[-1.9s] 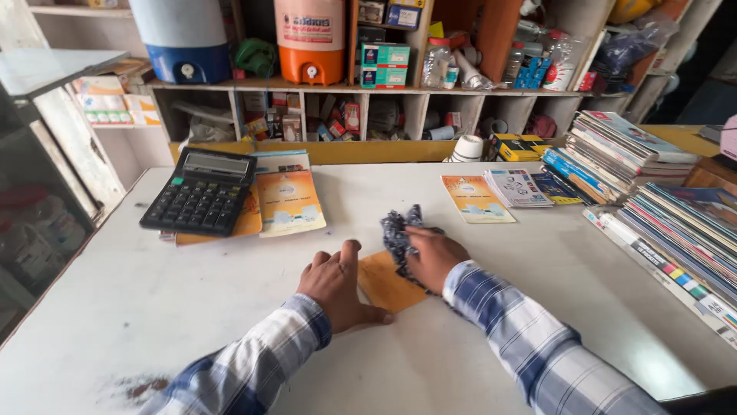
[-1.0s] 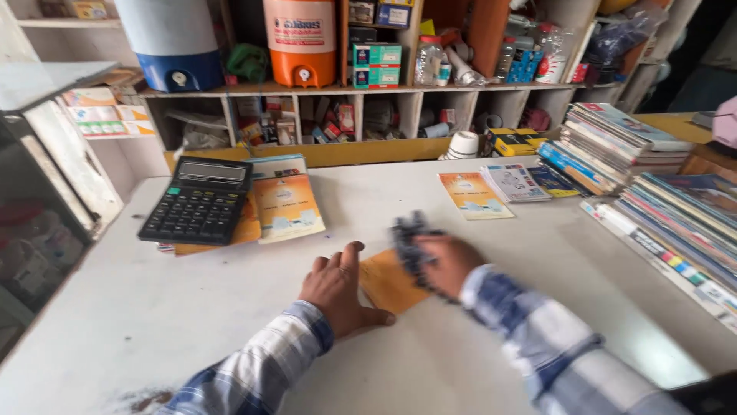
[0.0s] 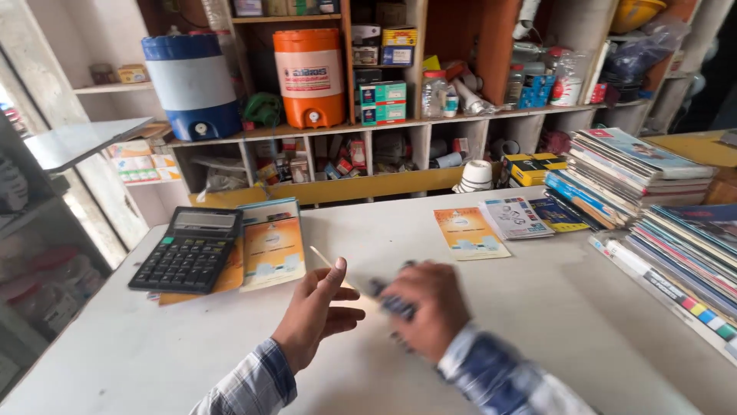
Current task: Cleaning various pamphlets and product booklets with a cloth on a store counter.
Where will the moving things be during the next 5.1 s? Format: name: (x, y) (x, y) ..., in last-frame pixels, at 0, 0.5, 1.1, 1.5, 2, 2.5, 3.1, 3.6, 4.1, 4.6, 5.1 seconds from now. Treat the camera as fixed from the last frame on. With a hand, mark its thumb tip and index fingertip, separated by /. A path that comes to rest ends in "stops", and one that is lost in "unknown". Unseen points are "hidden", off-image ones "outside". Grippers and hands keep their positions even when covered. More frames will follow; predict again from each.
dark blue patterned cloth: (395, 304) (368, 344) (380, 329) (398, 325) (470, 288) (452, 281) (405, 280) (377, 300) (379, 298) (378, 296) (384, 371)
orange booklet: (349, 286) (451, 220) (470, 233) stops
orange booklet: (273, 250) (273, 250) (273, 250) (265, 244) (380, 337) (389, 320) (387, 330) (368, 335) (365, 338) (378, 338) (400, 328)
left hand: (341, 267)/(341, 276) (428, 215)/(429, 214) (419, 236)/(398, 218) (272, 282)/(273, 269) (372, 322)/(377, 318) (338, 356)/(335, 348) (350, 357)/(329, 283) (355, 369)/(333, 289) (363, 380)/(332, 294) (362, 387)/(323, 282) (354, 398)/(310, 286)
right hand: (390, 313)/(390, 296) (376, 351)/(368, 337) (384, 349)/(387, 330) (388, 337)/(391, 317) (452, 254)/(467, 245) (475, 238)/(457, 239) (404, 303)/(394, 279) (399, 334)/(396, 296) (395, 333)/(387, 307) (393, 330)/(378, 303) (415, 395)/(385, 372)

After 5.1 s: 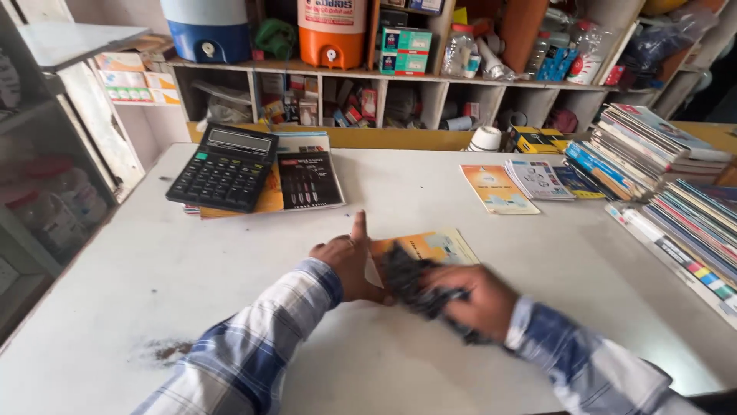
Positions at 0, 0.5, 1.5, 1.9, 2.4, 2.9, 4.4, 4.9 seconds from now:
dark blue patterned cloth: (417, 285) (396, 234) (431, 259) (413, 272) (523, 280) (442, 224) (406, 247) (409, 229)
orange booklet: (426, 256) (403, 260) (397, 267) (446, 255) (425, 202) (425, 267) (457, 253) (414, 274)
left hand: (390, 305)/(350, 209) (389, 299)/(350, 209) (382, 305)/(361, 234) (389, 263)/(378, 249) (389, 252)/(398, 247) (414, 312)/(412, 304) (408, 310)/(383, 240) (407, 311)/(375, 232)
right hand: (444, 306)/(419, 286) (413, 259)/(408, 235) (430, 290)/(428, 266) (425, 308)/(429, 279) (557, 301)/(556, 284) (451, 253)/(444, 235) (414, 276)/(418, 263) (416, 255)/(418, 237)

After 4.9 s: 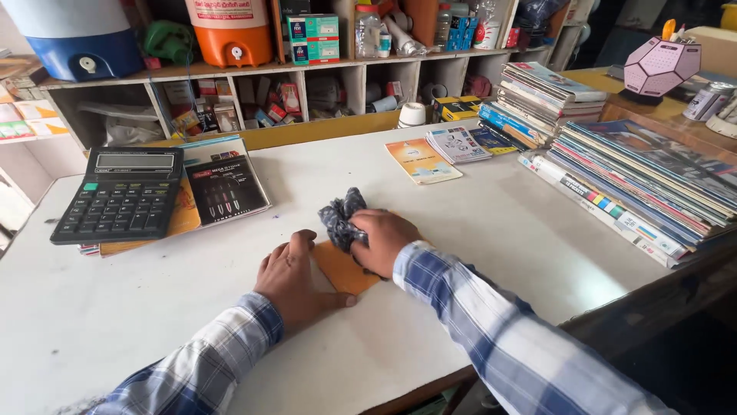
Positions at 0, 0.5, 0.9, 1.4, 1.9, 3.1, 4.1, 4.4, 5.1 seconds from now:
dark blue patterned cloth: (343, 220) (335, 240) (340, 224) (384, 253) (366, 242) (443, 249) (418, 242) (440, 232) (354, 237)
orange booklet: (349, 266) (366, 248) (343, 265) (352, 258) (351, 253) (436, 155) (422, 159) stops
black pen booklet: (227, 189) (227, 189) (227, 189) (227, 189) (227, 189) (227, 189) (281, 184) (369, 243) (363, 233)
left hand: (353, 303)/(308, 231) (351, 296)/(300, 224) (349, 299)/(301, 228) (351, 303)/(307, 228) (336, 252)/(332, 234) (417, 159)/(400, 151) (288, 197)/(286, 196) (406, 285)/(396, 276) (339, 260)/(336, 216)
right hand: (354, 244)/(354, 226) (355, 259)/(348, 240) (360, 244)/(355, 222) (411, 267)/(391, 252) (369, 283)/(366, 247) (423, 204)/(432, 236) (439, 187)/(426, 196) (463, 173)/(442, 180) (359, 253)/(353, 223)

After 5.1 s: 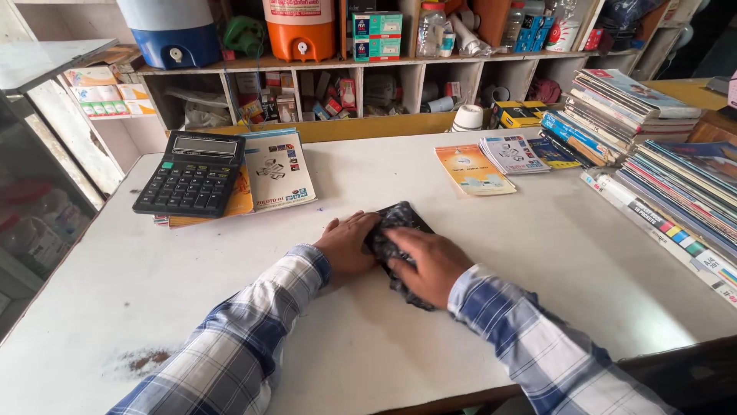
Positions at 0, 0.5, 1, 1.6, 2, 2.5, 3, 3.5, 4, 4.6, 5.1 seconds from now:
dark blue patterned cloth: (394, 240) (399, 235) (403, 234) (398, 238) (406, 223) (395, 238) (377, 216) (411, 200) (404, 253) (550, 260) (425, 221)
black pen booklet: (403, 236) (400, 247) (402, 246) (407, 264) (413, 266) (417, 254) (416, 267) (426, 261) (415, 264) (430, 226) (433, 270)
left hand: (376, 260)/(378, 217) (365, 245)/(380, 221) (371, 241)/(377, 230) (374, 244)/(376, 218) (374, 244)/(372, 221) (383, 256)/(379, 222) (387, 261)/(364, 216) (390, 263)/(371, 217) (385, 265)/(377, 231) (393, 261)/(406, 253) (401, 309)/(400, 310)
right hand: (397, 256)/(395, 226) (404, 256)/(404, 232) (405, 255)/(406, 233) (409, 256)/(406, 235) (410, 244)/(405, 224) (416, 267)/(407, 243) (401, 238)/(391, 223) (419, 222)/(408, 204) (413, 297)/(401, 271) (568, 250)/(557, 240) (431, 241)/(422, 223)

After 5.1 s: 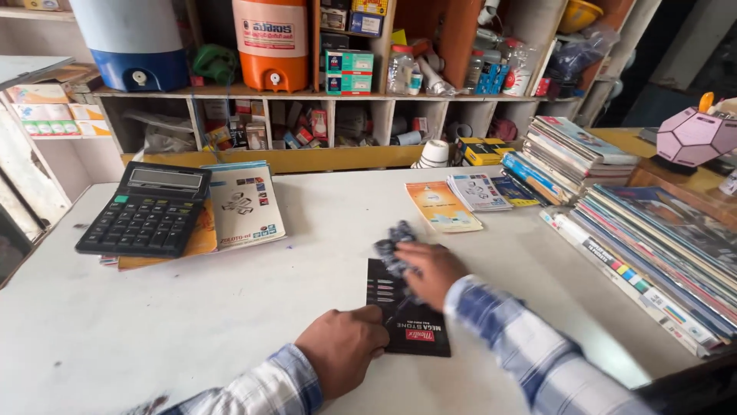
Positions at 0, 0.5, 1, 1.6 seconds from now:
dark blue patterned cloth: (398, 256) (371, 265) (416, 293) (389, 272)
black pen booklet: (408, 309) (411, 313) (385, 307) (383, 317)
left hand: (377, 352)/(375, 353) (373, 346)/(375, 348) (327, 308)/(342, 301) (344, 320)/(330, 292)
right hand: (405, 276)/(396, 258) (393, 299)/(376, 275) (423, 328)/(415, 299) (394, 289)/(387, 267)

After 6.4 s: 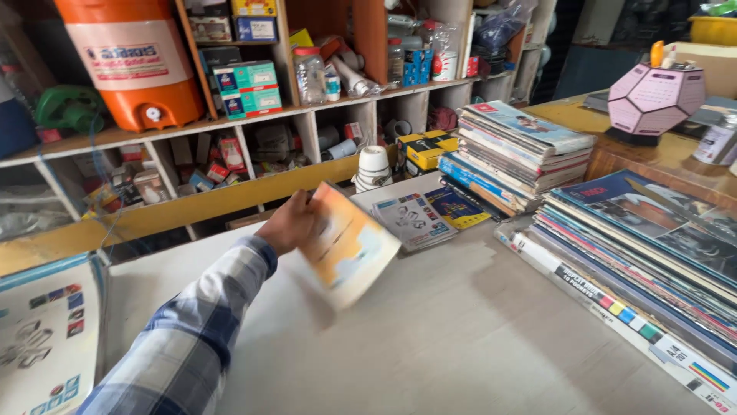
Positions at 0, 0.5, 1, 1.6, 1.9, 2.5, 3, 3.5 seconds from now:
orange booklet: (346, 243) (354, 250) (351, 262) stops
white Zoloto booklet: (40, 344) (40, 344) (40, 344) (33, 349) outside outside outside outside
left hand: (310, 222)/(319, 212) (332, 221)/(342, 207) (316, 218)/(327, 202) outside/(79, 413) outside outside outside outside

